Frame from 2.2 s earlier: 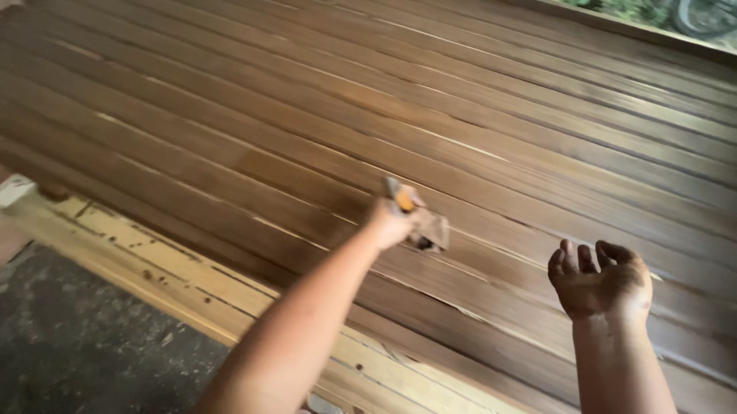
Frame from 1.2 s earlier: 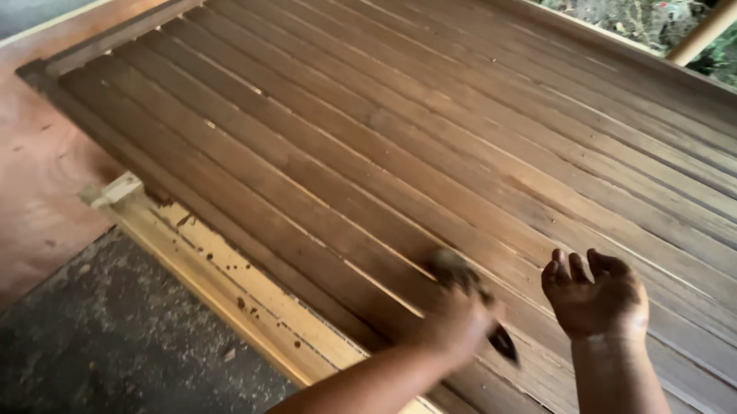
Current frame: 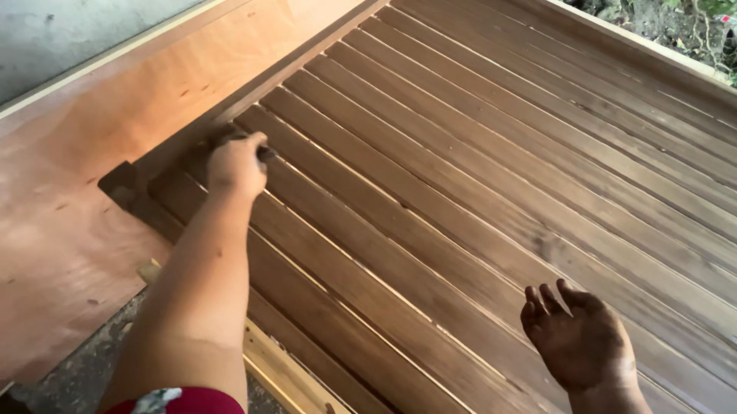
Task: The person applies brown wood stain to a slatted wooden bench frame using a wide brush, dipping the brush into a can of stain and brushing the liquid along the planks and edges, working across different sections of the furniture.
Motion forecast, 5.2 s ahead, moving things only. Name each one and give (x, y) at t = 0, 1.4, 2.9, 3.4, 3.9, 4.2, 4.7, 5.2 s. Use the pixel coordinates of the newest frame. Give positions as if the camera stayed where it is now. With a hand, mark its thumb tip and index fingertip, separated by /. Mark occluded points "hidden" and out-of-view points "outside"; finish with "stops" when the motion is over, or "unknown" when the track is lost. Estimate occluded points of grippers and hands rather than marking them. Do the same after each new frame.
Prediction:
wide paintbrush with orange handle: (236, 143) outside (406, 320) outside (363, 293) outside outside (329, 267)
left hand: (258, 163)/(264, 140) outside (401, 328)/(406, 319) outside (377, 301)/(384, 286) outside outside (352, 276)/(346, 270)
right hand: (566, 291)/(558, 287) outside (660, 411)/(648, 402) outside outside outside outside outside

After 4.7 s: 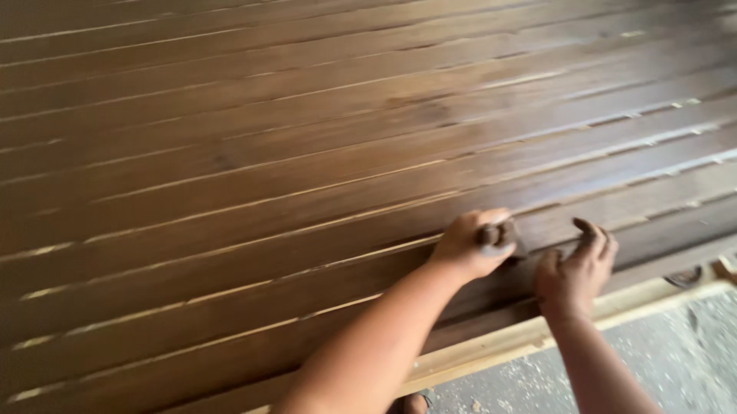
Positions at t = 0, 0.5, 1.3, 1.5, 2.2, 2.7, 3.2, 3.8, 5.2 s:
wide paintbrush with orange handle: (500, 239) (70, 350) outside (57, 401) (28, 390) (224, 342) (541, 266) (462, 283) outside
left hand: (513, 241)/(508, 231) (100, 334)/(99, 333) outside (85, 393)/(63, 386) (34, 405)/(34, 388) (238, 345)/(246, 318) (556, 263)/(554, 262) (470, 290)/(473, 283) outside/(736, 171)
right hand: (560, 250)/(580, 219) (354, 240)/(351, 200) (360, 253)/(353, 215) (362, 247)/(356, 208) (395, 253)/(394, 214) (473, 267)/(482, 230) (629, 266)/(655, 235) (644, 256)/(666, 226) outside

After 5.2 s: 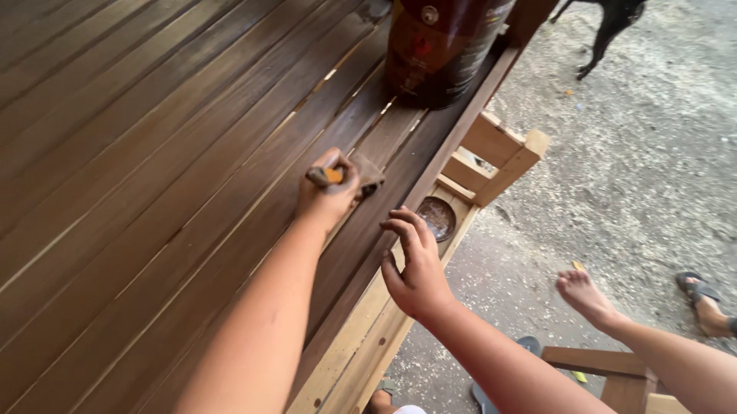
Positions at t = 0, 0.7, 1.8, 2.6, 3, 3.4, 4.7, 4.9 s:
wide paintbrush with orange handle: (347, 177) outside (325, 200) (362, 156) (361, 158) (312, 215) outside outside
open can of wood stain: (443, 44) (443, 44) (443, 44) (430, 25) (356, 7) (329, 18) (342, 4) (342, 4)
left hand: (352, 171)/(347, 177) outside (336, 193)/(329, 192) (370, 147)/(366, 152) (372, 153)/(365, 153) (325, 200)/(323, 207) outside outside
right hand: (388, 253)/(386, 224) (299, 288)/(297, 253) (414, 144)/(448, 104) (439, 25)/(415, 32) (376, 9)/(353, 20) outside/(321, 23) (394, 143)/(412, 83) (395, 139)/(414, 81)

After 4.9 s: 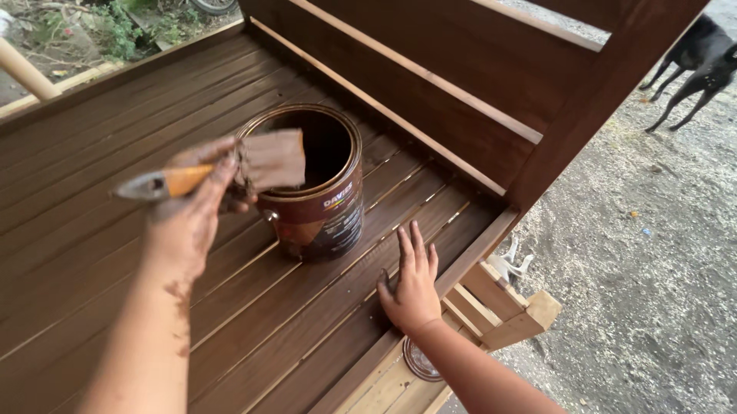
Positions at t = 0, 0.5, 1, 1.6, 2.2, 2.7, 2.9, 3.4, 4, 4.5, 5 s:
wide paintbrush with orange handle: (228, 171) (202, 218) (206, 373) (390, 248) (415, 222) outside outside (196, 389) (423, 208) (336, 289) (324, 327)
left hand: (224, 159)/(229, 139) (180, 225)/(191, 207) (211, 369)/(214, 355) (401, 242)/(392, 243) (423, 217)/(409, 212) (190, 412)/(182, 413) outside (208, 376)/(201, 380) (432, 203)/(423, 203) (348, 283)/(343, 287) (337, 319)/(331, 322)
right hand: (380, 279)/(404, 229) (396, 271)/(416, 226) (420, 313)/(451, 271) (463, 279)/(481, 237) (463, 260)/(470, 219) (358, 298)/(356, 258) (361, 290)/(361, 250) (407, 273)/(412, 236) (484, 244)/(480, 215) (461, 240)/(462, 206) (472, 243)/(476, 207)

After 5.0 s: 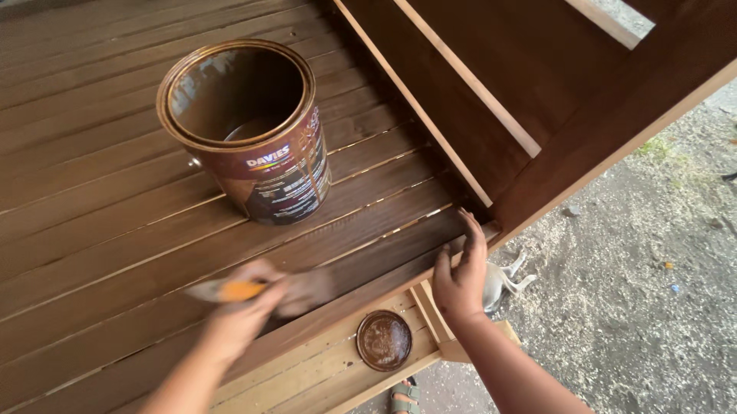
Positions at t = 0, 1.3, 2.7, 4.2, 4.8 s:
wide paintbrush with orange handle: (267, 291) (0, 405) (471, 193) (286, 273) (182, 344)
left hand: (282, 286)/(276, 288) (16, 399)/(10, 396) (483, 194)/(470, 194) (299, 277)/(297, 273) (187, 341)/(194, 338)
right hand: (446, 251)/(462, 213) (271, 290)/(254, 255) (484, 249)/(492, 214) (444, 306)/(465, 271) (419, 329)/(448, 299)

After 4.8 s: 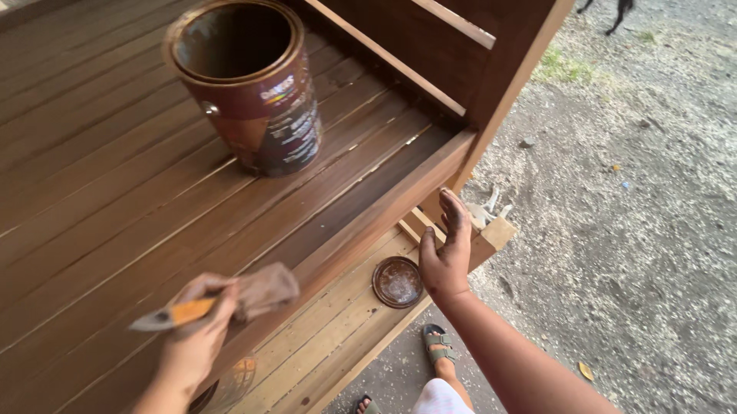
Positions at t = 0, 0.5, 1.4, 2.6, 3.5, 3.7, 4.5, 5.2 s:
wide paintbrush with orange handle: (226, 302) (410, 166) (221, 273) (228, 63) (175, 85) (200, 104) (183, 219) outside
left hand: (230, 299)/(234, 296) (418, 156)/(411, 161) (221, 252)/(234, 258) (246, 70)/(222, 64) (191, 93)/(176, 75) (216, 107)/(192, 90) (172, 252)/(163, 233) outside
right hand: (428, 232)/(445, 195) (479, 208)/(490, 171) (381, 166)/(380, 127) (363, 188)/(373, 135) (365, 183)/(376, 135) (364, 181)/(377, 133) (368, 165)/(380, 118) (367, 175)/(373, 125)

